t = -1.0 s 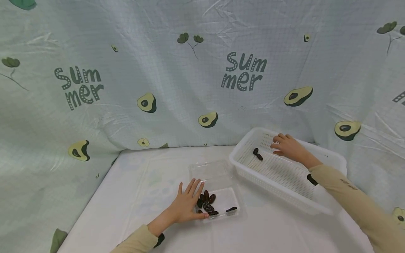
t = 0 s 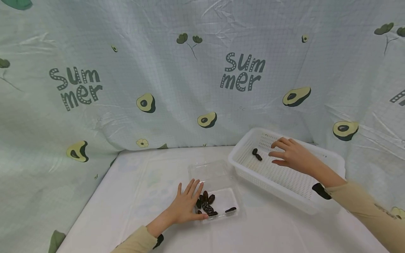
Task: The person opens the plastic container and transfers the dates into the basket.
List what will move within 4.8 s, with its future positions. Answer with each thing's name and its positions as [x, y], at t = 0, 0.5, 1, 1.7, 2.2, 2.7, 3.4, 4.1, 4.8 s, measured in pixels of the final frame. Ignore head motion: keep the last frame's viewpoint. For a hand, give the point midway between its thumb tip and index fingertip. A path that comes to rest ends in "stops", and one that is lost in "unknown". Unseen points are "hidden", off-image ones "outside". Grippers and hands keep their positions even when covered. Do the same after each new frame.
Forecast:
dark brown date: [231, 209] [231, 209] [231, 209] [231, 209] [231, 209] [227, 212] [224, 211] [225, 207] [229, 198]
right hand: [268, 159] [254, 172] [235, 191] [220, 210] [220, 216] [223, 216] [220, 213] [221, 208] [226, 196]

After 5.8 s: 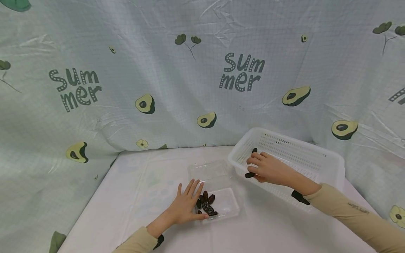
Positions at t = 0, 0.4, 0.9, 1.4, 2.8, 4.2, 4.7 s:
dark brown date: [250, 175] [259, 166] [273, 160] [280, 151] [278, 160] [272, 172] [272, 172]
right hand: [250, 174] [259, 165] [272, 159] [279, 150] [277, 158] [273, 163] [270, 165]

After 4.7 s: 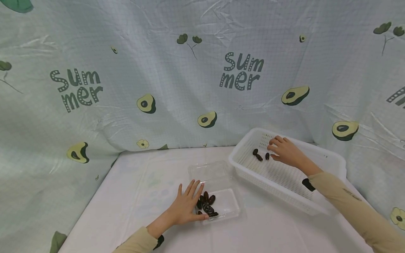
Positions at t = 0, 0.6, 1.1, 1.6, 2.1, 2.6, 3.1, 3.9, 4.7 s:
right hand: [265, 152] [261, 156] [252, 168] [237, 186] [218, 204] [211, 206] stops

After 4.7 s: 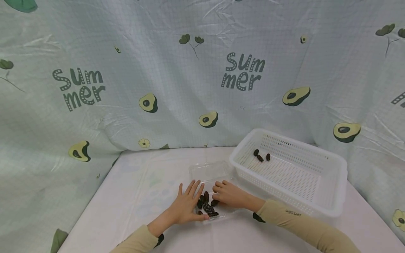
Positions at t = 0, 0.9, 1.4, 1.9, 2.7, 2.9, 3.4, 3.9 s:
dark brown date: [215, 202] [222, 200] [232, 196] [247, 182] [267, 158] [269, 153] [272, 145] [271, 144]
right hand: [214, 200] [223, 200] [232, 195] [248, 180] [266, 157] [267, 152] [272, 145] [271, 144]

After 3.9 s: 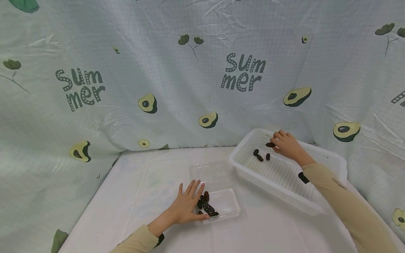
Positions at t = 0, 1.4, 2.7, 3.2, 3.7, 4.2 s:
dark brown date: [271, 145] [269, 153] [268, 157] stops
right hand: [270, 145] [267, 152] [268, 152] [265, 155] [259, 164] [242, 181]

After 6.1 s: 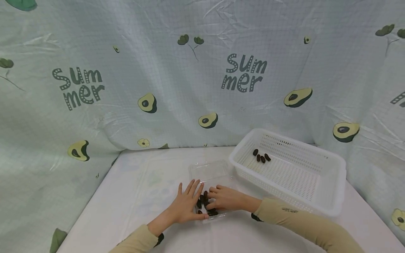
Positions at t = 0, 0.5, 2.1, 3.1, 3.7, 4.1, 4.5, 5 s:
glossy dark date: [209, 209] [211, 209] [221, 206] [246, 176] [263, 152] [266, 147] [267, 149] [270, 152]
right hand: [208, 209] [210, 210] [222, 205] [249, 173] [264, 152] [265, 146] [266, 147] [269, 149]

